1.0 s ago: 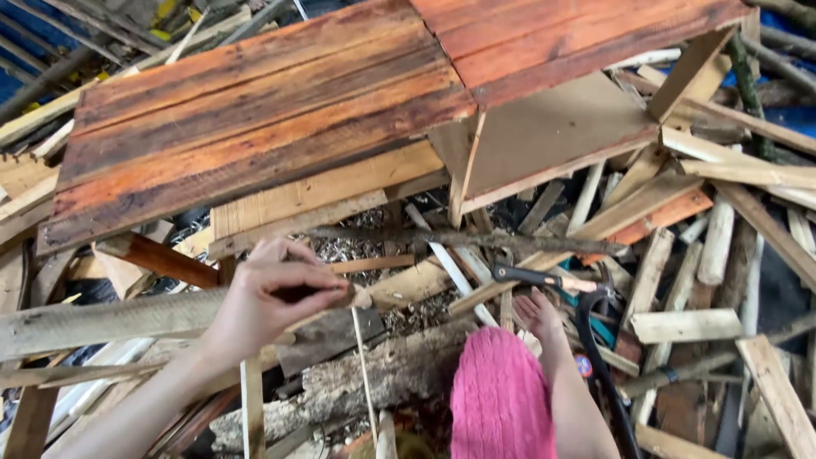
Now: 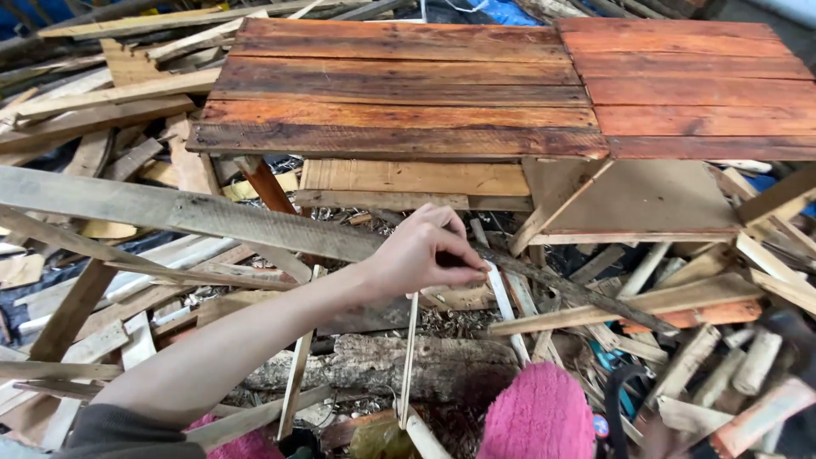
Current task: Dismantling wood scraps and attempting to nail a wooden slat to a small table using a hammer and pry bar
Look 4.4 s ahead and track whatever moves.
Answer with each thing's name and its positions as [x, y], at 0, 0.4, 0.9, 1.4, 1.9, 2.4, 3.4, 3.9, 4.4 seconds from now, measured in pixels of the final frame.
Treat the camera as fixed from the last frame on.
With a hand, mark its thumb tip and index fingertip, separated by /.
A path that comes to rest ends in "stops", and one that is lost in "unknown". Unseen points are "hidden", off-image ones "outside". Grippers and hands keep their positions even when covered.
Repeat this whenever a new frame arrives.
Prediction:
claw hammer: [762, 416] [680, 385] [596, 347] [577, 335] [566, 344] [593, 344] [579, 351] [575, 354] [571, 351]
left hand: [477, 281]/[477, 271] [481, 279]/[485, 269] [481, 295]/[487, 285] [480, 295]/[478, 289] [480, 292]/[476, 288] [478, 292]/[477, 290] [476, 294]/[471, 291] [479, 303]/[477, 293] [477, 295]/[471, 294]
right hand: [706, 442]/[712, 421] [667, 417]/[721, 353] [587, 383]/[618, 336] [588, 366]/[595, 325] [573, 373]/[578, 333] [602, 371]/[610, 342] [586, 374]/[594, 343] [584, 388]/[595, 348] [577, 380]/[577, 347]

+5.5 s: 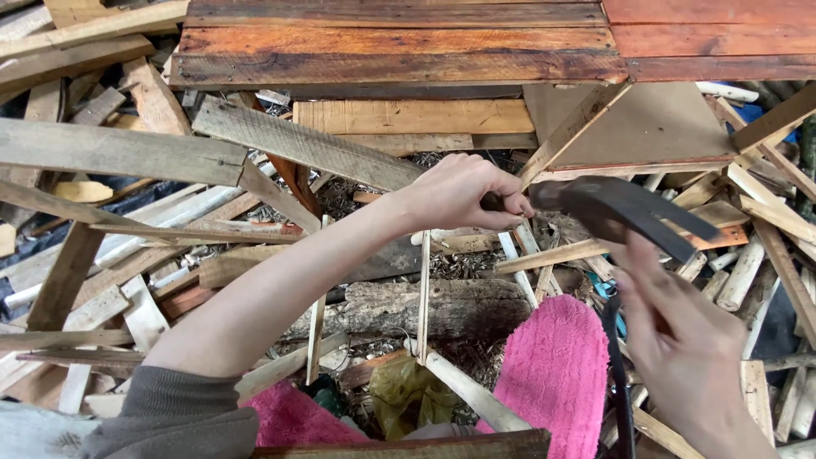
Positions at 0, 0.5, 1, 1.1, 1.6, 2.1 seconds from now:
claw hammer: [624, 247] [604, 251] [624, 250] [610, 253] [618, 260] [626, 246]
left hand: [513, 222]/[501, 219] [504, 223]/[493, 218] [509, 222]/[495, 221] [507, 223]/[499, 212] [511, 246]/[511, 209] [509, 244]/[511, 207]
right hand: [628, 279]/[634, 248] [612, 282]/[610, 242] [627, 280]/[636, 252] [612, 280]/[616, 239] [624, 290]/[631, 249] [637, 282]/[637, 238]

